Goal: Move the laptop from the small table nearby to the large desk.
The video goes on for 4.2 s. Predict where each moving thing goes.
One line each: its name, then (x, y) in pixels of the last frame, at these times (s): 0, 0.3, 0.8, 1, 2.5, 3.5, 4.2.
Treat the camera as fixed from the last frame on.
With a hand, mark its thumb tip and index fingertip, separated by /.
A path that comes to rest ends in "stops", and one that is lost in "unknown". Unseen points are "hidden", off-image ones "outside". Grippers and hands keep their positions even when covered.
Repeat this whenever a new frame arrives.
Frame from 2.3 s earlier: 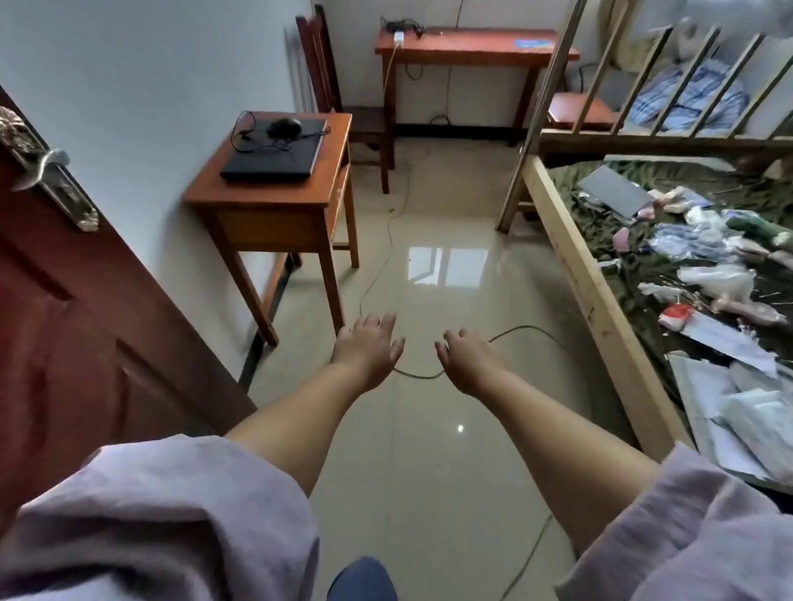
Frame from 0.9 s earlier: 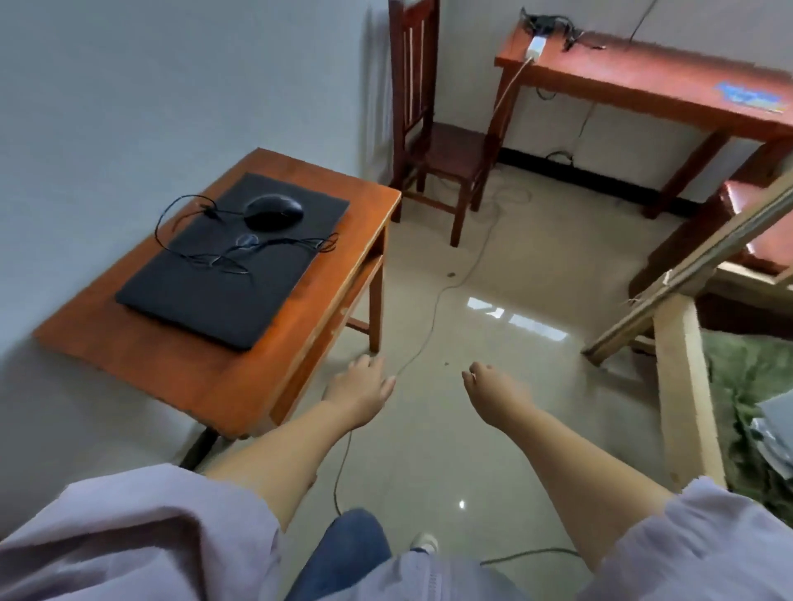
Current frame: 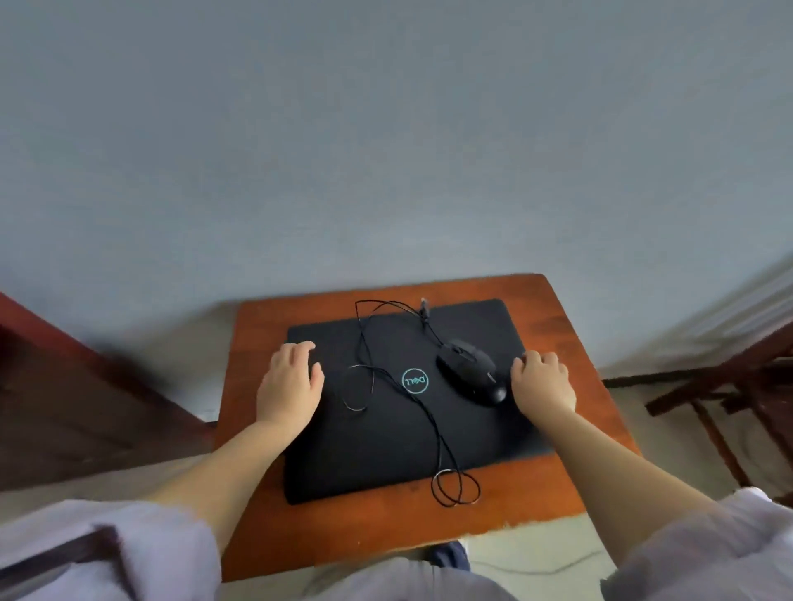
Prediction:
black Dell laptop: (409, 399) (419, 394) (422, 408) (466, 430) outside outside outside
black wired mouse: (472, 369) (472, 369) (486, 387) (537, 435) outside outside outside
mouse cable with USB plug: (424, 310) (424, 310) (440, 322) (508, 347) outside outside outside
left hand: (315, 366)/(310, 350) (304, 384)/(284, 371) (307, 358)/(285, 388) (365, 343)/(348, 369) outside outside outside
right hand: (521, 358)/(528, 357) (518, 343)/(524, 347) (534, 351)/(538, 383) (608, 410)/(596, 441) outside outside outside

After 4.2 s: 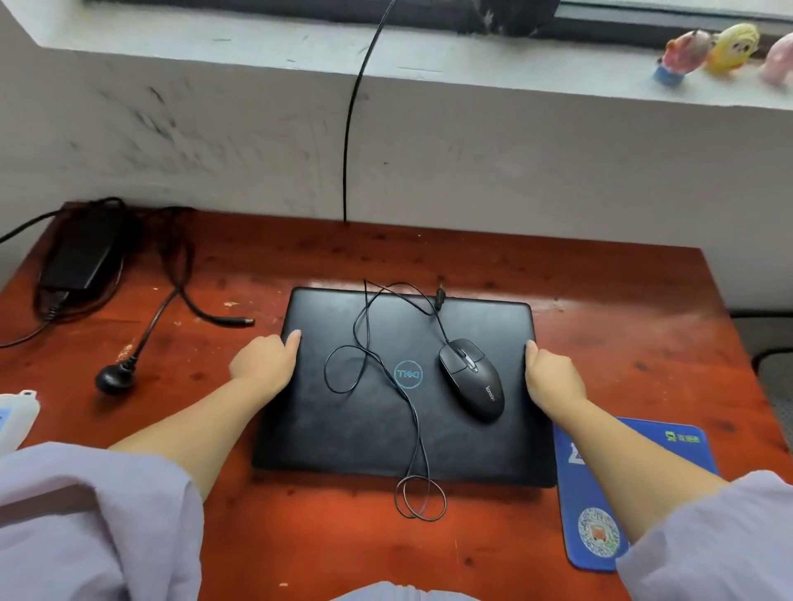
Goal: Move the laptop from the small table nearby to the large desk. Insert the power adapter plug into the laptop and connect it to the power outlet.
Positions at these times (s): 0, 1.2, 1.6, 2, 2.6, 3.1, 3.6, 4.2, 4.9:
black Dell laptop: (408, 385) (382, 379) (387, 373) (389, 371) (393, 381) (378, 385) stops
black wired mouse: (472, 378) (489, 364) (489, 364) (489, 364) (489, 364) (489, 364) (489, 364) hidden hidden
power adapter's barrel connector cable: (233, 321) (249, 310) (272, 298) (281, 289) (284, 304) (275, 307) (261, 310) (261, 310) hidden
power adapter's black mains plug and cord: (115, 377) (115, 377) (115, 377) (115, 377) (115, 377) (115, 377) (115, 377) outside outside
left hand: (292, 328)/(273, 352) (243, 309)/(248, 304) (267, 297)/(267, 295) (275, 285)/(279, 284) (281, 303)/(280, 301) (270, 312)/(273, 298) (34, 405)/(39, 386) (25, 440)/outside (23, 439)/outside
right hand: (536, 349)/(537, 362) (298, 278)/(314, 286) (300, 267)/(315, 291) (306, 251)/(319, 277) (301, 268)/(311, 289) (301, 278)/(302, 279) (110, 386)/(136, 380) outside outside

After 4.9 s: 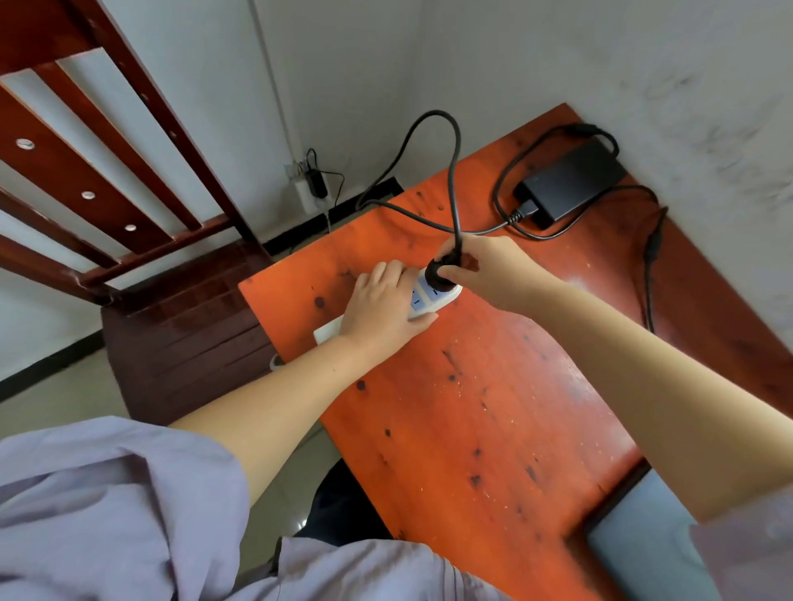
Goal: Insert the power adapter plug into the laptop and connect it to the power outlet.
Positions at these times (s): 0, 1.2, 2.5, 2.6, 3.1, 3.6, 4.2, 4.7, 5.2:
power adapter's black mains plug and cord: (441, 274) (439, 273) (449, 252) (451, 264) (445, 271) (439, 272) (434, 273) (434, 283) (443, 285)
left hand: (432, 311)/(413, 272) (433, 308)/(415, 274) (432, 307)/(412, 270) (432, 307)/(413, 270) (433, 308)/(413, 274) (432, 307)/(413, 272) (432, 305)/(412, 269) (434, 305)/(415, 273) (483, 366)/(478, 335)
right hand: (443, 265)/(437, 262) (437, 268)/(436, 260) (444, 241)/(449, 237) (453, 248)/(449, 247) (448, 258)/(444, 254) (436, 256)/(440, 254) (426, 257)/(437, 252) (429, 279)/(441, 273) (627, 394)/(633, 369)

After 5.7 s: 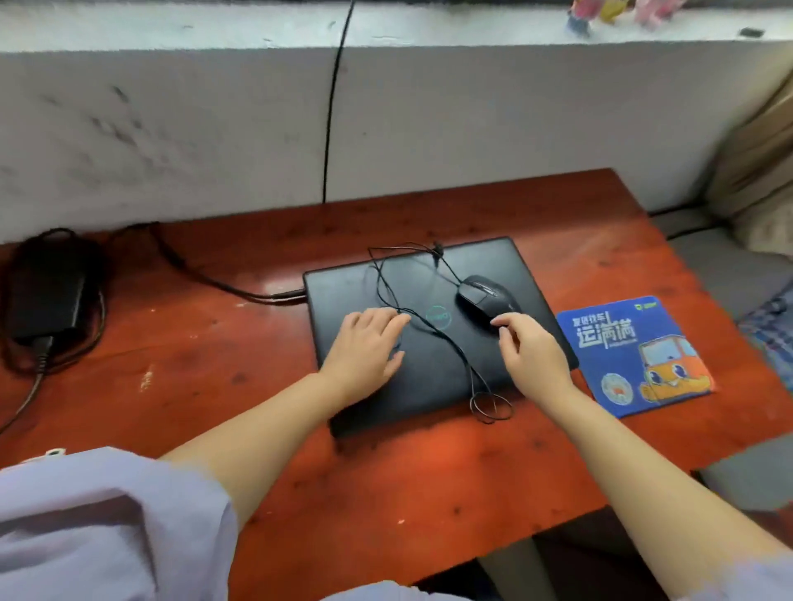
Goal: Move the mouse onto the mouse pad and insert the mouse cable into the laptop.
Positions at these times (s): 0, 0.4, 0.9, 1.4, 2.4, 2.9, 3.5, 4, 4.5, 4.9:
black Dell laptop: (434, 332) (434, 332) (434, 332) (434, 332) (434, 332) (434, 332) (434, 332) (434, 332) (454, 319) (455, 314)
black wired mouse: (489, 304) (493, 295) (662, 340) (675, 351) stops
mouse cable with USB plug: (437, 253) (438, 248) (460, 232) (540, 222) (607, 159) (649, 133) (638, 179) (579, 245) (560, 224) (559, 220)
left hand: (397, 355)/(402, 317) (413, 318)/(416, 315) (547, 264)/(549, 263) (624, 254)/(621, 261) (622, 152)/(650, 158) (654, 146)/(673, 155) (609, 205)/(608, 200) (512, 239)/(488, 250) (520, 207)/(504, 220) (521, 198)/(503, 210)
right hand: (504, 330)/(494, 322) (488, 310)/(499, 290) (652, 355)/(670, 340) (640, 203)/(610, 222) (721, 167)/(703, 172) (680, 174)/(661, 165) (658, 173)/(651, 167) (570, 251)/(563, 246) (559, 228)/(550, 222) (559, 221)/(549, 218)

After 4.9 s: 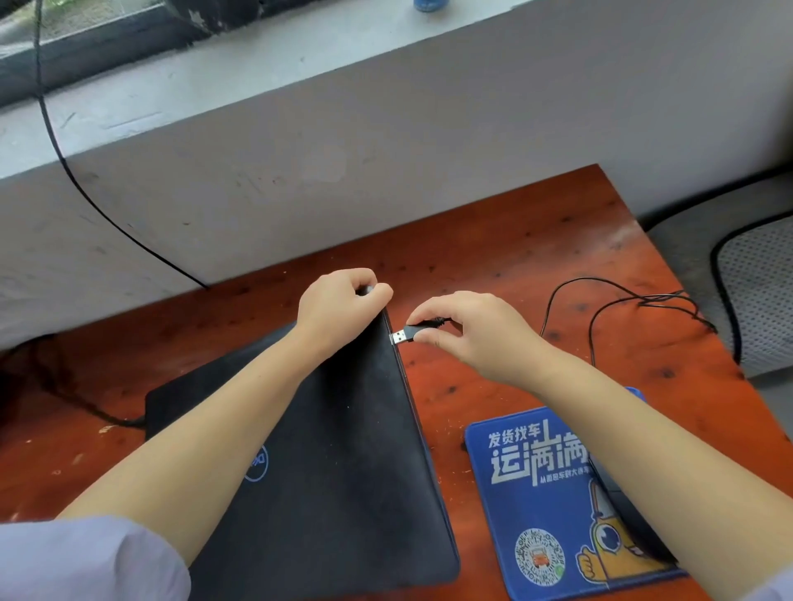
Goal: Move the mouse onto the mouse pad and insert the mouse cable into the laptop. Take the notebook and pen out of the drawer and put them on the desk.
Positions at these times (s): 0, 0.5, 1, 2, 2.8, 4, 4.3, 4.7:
black Dell laptop: (291, 461) (295, 462) (292, 464) (293, 444) (293, 444) hidden hidden hidden
mouse cable with USB plug: (409, 333) (413, 332) (412, 333) (425, 341) (419, 403) hidden hidden hidden
left hand: (377, 289)/(361, 303) (385, 291)/(372, 308) (382, 290)/(369, 308) (406, 307)/(389, 311) (476, 500)/(481, 467) outside outside outside
right hand: (414, 331)/(405, 323) (414, 329)/(404, 320) (413, 335)/(402, 324) (420, 342)/(417, 331) (584, 594)/(592, 549) outside outside outside

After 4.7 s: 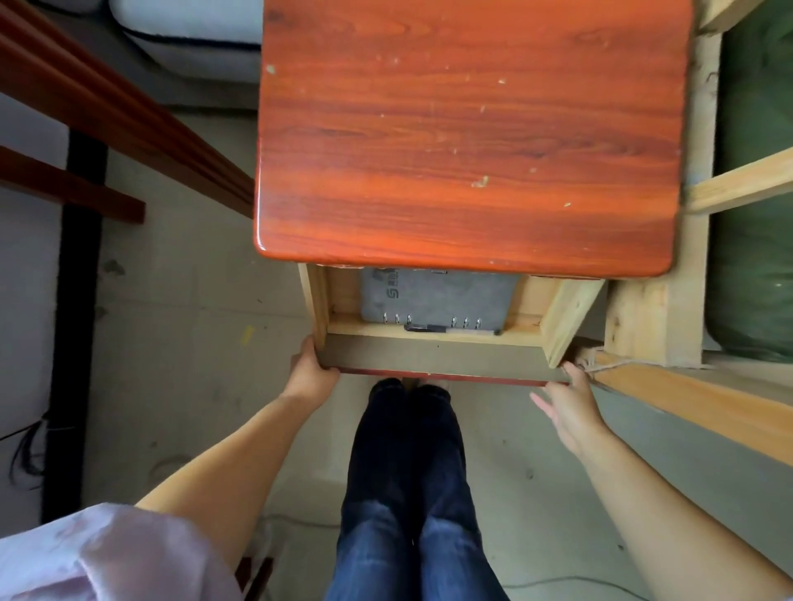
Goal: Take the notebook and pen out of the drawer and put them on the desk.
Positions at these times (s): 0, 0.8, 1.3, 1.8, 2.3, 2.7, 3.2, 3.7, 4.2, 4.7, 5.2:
wooden drawer with red front: (444, 328) (446, 335) (446, 335) (446, 335) (453, 338) (455, 335) (447, 335) (455, 314) (446, 318) (451, 280) (454, 274)
gray ring-bound notebook: (439, 297) (441, 299) (436, 306) (438, 311) (404, 353) (375, 390) (408, 449) (421, 391) (403, 392) (397, 328) (418, 322)
black pen: (452, 328) (445, 318) (445, 337) (486, 383) (509, 408) (512, 408) (523, 409) (568, 382) (553, 358) (553, 309) (605, 324)
left hand: (330, 369)/(321, 339) (382, 287)/(360, 270) (390, 288)/(377, 284) (391, 289)/(381, 282) (363, 354)/(371, 350) (305, 392)/(322, 386) (379, 451)/(380, 444) (409, 391)/(419, 393) (384, 393)/(399, 385) (369, 326)/(397, 314) (396, 321)/(412, 317)
right hand: (546, 387)/(564, 360) (468, 348)/(453, 326) (472, 356)/(456, 340) (465, 401)/(466, 383) (476, 425)/(481, 391) (475, 413)/(465, 387) (497, 423)/(490, 399) (518, 391)/(502, 371) (521, 346)/(510, 351) (510, 314)/(500, 304) (536, 332)/(541, 291)

